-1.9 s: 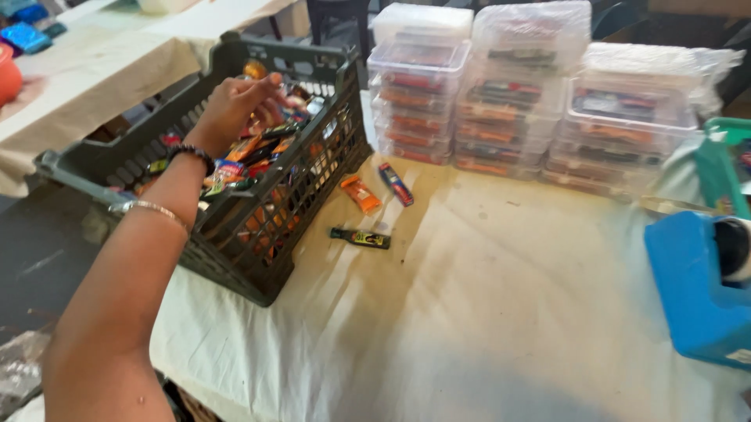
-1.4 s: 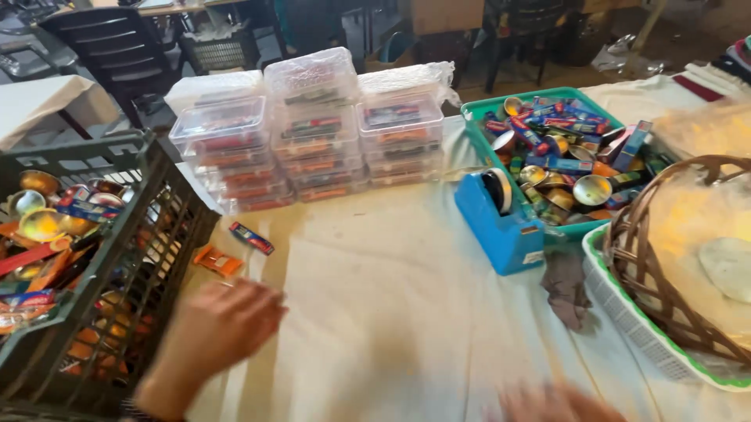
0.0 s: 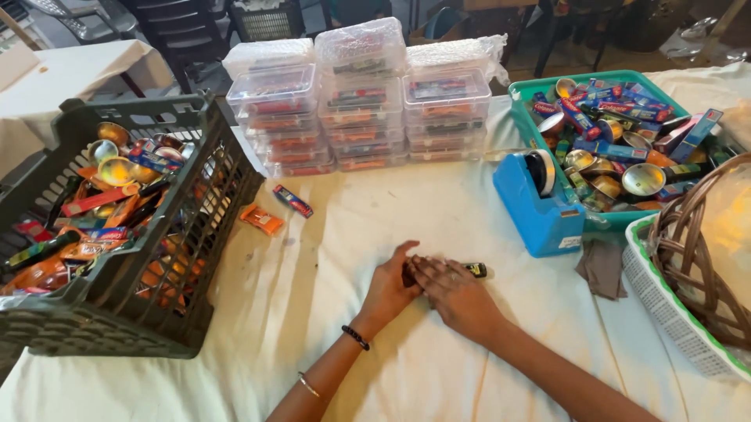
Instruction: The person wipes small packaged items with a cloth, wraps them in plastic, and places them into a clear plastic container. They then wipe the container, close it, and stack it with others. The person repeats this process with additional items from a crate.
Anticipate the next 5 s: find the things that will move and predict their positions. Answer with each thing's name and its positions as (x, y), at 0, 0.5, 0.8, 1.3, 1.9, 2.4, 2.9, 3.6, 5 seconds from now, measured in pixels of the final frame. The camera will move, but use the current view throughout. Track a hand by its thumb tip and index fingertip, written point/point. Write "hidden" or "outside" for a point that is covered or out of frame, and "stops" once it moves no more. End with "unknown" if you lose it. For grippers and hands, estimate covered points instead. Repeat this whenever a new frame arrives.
black and yellow-green packet: (460, 270) (431, 270) (443, 270) (447, 263) (441, 271) (443, 269) (431, 282) stops
small grey-brown wiping cloth: (412, 271) (436, 266) (463, 262) (436, 279) (461, 263) (436, 290) (452, 275) (440, 280) (442, 280)
left hand: (421, 285)/(418, 247) (431, 290)/(417, 257) (431, 301)/(425, 263) (432, 302)/(431, 261) (434, 305)/(431, 263) (434, 304)/(430, 259) (435, 307)/(429, 258) (434, 303)/(431, 260) (433, 298)/(431, 261)
right hand: (433, 299)/(417, 269) (459, 284)/(439, 269) (479, 277)/(457, 259) (452, 300)/(446, 294) (477, 273)/(466, 263) (443, 300)/(431, 292) (464, 283)/(454, 278) (454, 290)/(442, 279) (459, 285)/(443, 271)

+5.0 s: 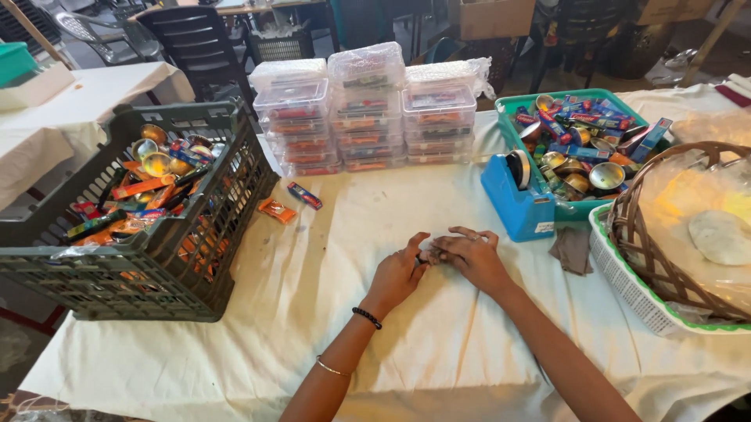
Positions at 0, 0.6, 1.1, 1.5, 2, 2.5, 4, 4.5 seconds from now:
small grey-brown wiping cloth: (434, 252) (443, 249) (453, 249) (431, 245) (447, 251) (439, 262) (447, 259) (442, 265)
left hand: (425, 266)/(424, 233) (424, 268)/(419, 229) (428, 274)/(425, 233) (420, 274)/(417, 231) (429, 276)/(425, 235) (428, 276)/(427, 234) (423, 262)/(416, 249) (425, 260)/(416, 264)
right hand: (448, 256)/(435, 244) (453, 251)/(443, 242) (464, 253)/(451, 238) (435, 248)/(429, 245) (453, 246)/(442, 237) (446, 265)/(432, 253) (447, 262)/(434, 247) (440, 270)/(433, 257)

